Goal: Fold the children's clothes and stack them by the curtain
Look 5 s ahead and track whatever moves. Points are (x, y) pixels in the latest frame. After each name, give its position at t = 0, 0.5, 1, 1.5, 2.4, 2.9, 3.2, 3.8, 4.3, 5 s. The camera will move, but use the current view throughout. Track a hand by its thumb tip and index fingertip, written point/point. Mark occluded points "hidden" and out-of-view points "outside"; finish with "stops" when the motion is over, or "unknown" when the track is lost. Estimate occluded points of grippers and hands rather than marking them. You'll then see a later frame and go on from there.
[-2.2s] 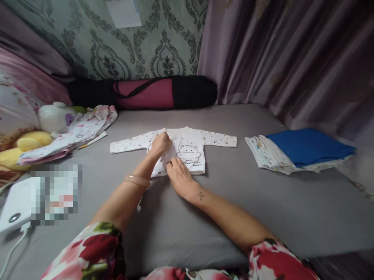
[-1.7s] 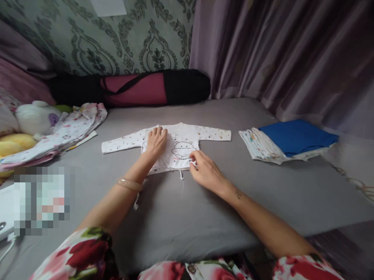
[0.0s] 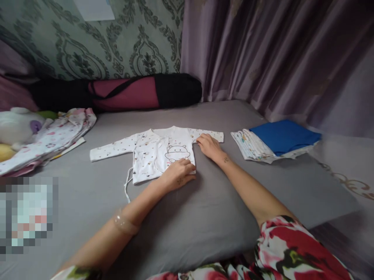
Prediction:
left hand: (197, 175)/(194, 174) (193, 170)/(193, 173) (194, 173)/(194, 176) (195, 188)/(200, 185) (136, 177)/(133, 182) (132, 188)/(126, 191) (108, 187)/(108, 190) (115, 144)/(122, 142) (159, 158)/(156, 149) (170, 160)/(168, 151)
right hand: (200, 143)/(197, 143) (200, 140)/(197, 141) (201, 141)/(198, 142) (173, 150)/(176, 139) (152, 163)/(154, 149) unknown

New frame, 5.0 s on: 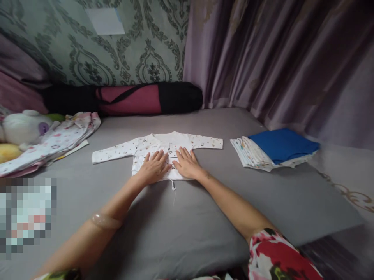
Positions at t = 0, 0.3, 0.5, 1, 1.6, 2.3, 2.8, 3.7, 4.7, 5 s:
left hand: (170, 164)/(168, 155) (179, 148)/(179, 147) (184, 143)/(188, 140) (192, 145)/(190, 136) (195, 149)/(192, 135) (167, 128)/(169, 133) (167, 138)/(170, 133) (161, 140)/(159, 132) (143, 127)/(144, 126) (152, 141)/(158, 137)
right hand: (174, 160)/(176, 150) (209, 136)/(207, 134) (221, 139)/(223, 138) (221, 132)/(222, 131) (197, 121)/(196, 121) (174, 125)/(174, 124) (185, 134)/(184, 131) (171, 139)/(176, 131) (153, 146)/(157, 139) (168, 142)/(169, 135)

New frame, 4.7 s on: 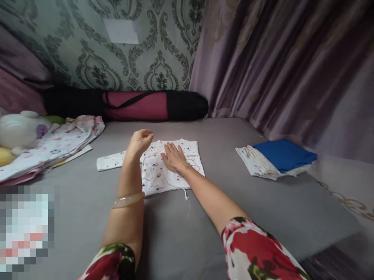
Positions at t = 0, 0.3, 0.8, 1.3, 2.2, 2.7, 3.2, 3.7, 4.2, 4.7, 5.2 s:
left hand: (154, 134)/(154, 133) (164, 148)/(168, 144) (172, 181)/(177, 178) (196, 169)/(199, 170) (210, 186)/(202, 171) (152, 164)/(154, 166) (111, 157)/(105, 162) (107, 150)/(102, 149) (129, 132)/(127, 136) (156, 126)/(159, 131) (164, 151)/(157, 143)
right hand: (161, 153)/(165, 146) (178, 150)/(178, 142) (190, 195)/(188, 178) (203, 155)/(201, 156) (201, 157)/(201, 155) (187, 157)/(187, 147) (164, 151)/(166, 142) (144, 153)/(147, 144) (143, 153)/(145, 146) (179, 135)/(174, 140) (184, 149)/(181, 142)

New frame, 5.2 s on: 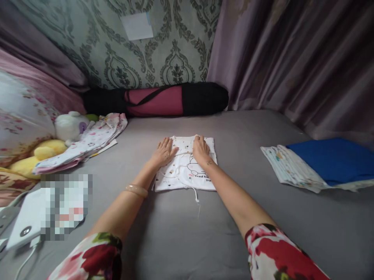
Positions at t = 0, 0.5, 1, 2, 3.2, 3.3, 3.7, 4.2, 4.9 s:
left hand: (178, 148)/(172, 139) (185, 149)/(183, 140) (178, 150)/(178, 142) (156, 186)/(151, 182) (175, 176)/(175, 163) (169, 172)/(171, 163) (163, 178)/(164, 176) (170, 176)/(175, 167) (170, 191)/(171, 181)
right hand: (198, 146)/(195, 139) (191, 144)/(191, 138) (192, 145)/(192, 138) (196, 197)/(197, 199) (204, 181)/(204, 167) (202, 185)/(202, 176) (191, 202)/(194, 207) (198, 169)/(195, 161) (209, 192)/(206, 186)

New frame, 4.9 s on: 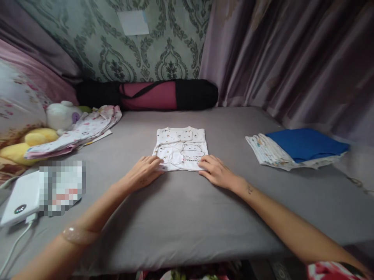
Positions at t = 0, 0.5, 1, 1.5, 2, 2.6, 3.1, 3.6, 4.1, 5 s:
white patterned baby shirt with hippo print: (181, 149) (181, 149) (181, 147) (181, 149) (182, 158) (182, 150) stops
left hand: (165, 172)/(165, 164) (152, 173)/(162, 173) (154, 166)/(161, 161) (152, 169)/(165, 167) (152, 171)/(158, 170) (158, 145)/(160, 145) (159, 142)/(157, 147) (157, 140)/(152, 143) (176, 153)/(175, 145) (182, 155)/(182, 146)
right hand: (200, 171)/(197, 168) (211, 169)/(200, 170) (210, 164)/(197, 161) (211, 165)/(199, 166) (215, 170)/(207, 168) (202, 139)/(205, 141) (205, 141)/(208, 143) (205, 139)/(209, 140) (178, 154)/(175, 144) (187, 152)/(190, 141)

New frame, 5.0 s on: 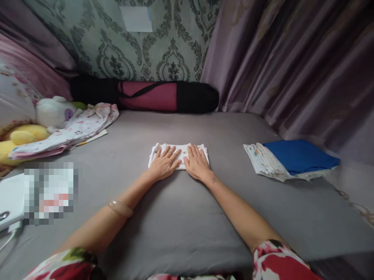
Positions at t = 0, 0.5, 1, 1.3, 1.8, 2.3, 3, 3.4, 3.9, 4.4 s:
white patterned baby shirt with hippo print: (179, 157) (179, 157) (179, 157) (179, 157) (179, 157) (178, 158) (180, 157) (180, 157) (180, 157) (183, 141)
left hand: (180, 161)/(180, 151) (169, 157)/(163, 146) (168, 158)/(162, 147) (164, 153)/(162, 145) (152, 148)/(156, 143) (145, 146)/(153, 143) (155, 149)/(157, 143) (169, 157)/(170, 148) (163, 150)/(164, 146) (160, 135)/(161, 131)
right hand: (185, 158)/(189, 146) (195, 156)/(200, 146) (194, 156)/(200, 146) (191, 153)/(195, 143) (182, 151)/(183, 142) (168, 155)/(170, 146) (168, 150)/(172, 140) (191, 153)/(194, 146) (199, 149)/(197, 146) (208, 139)/(206, 137)

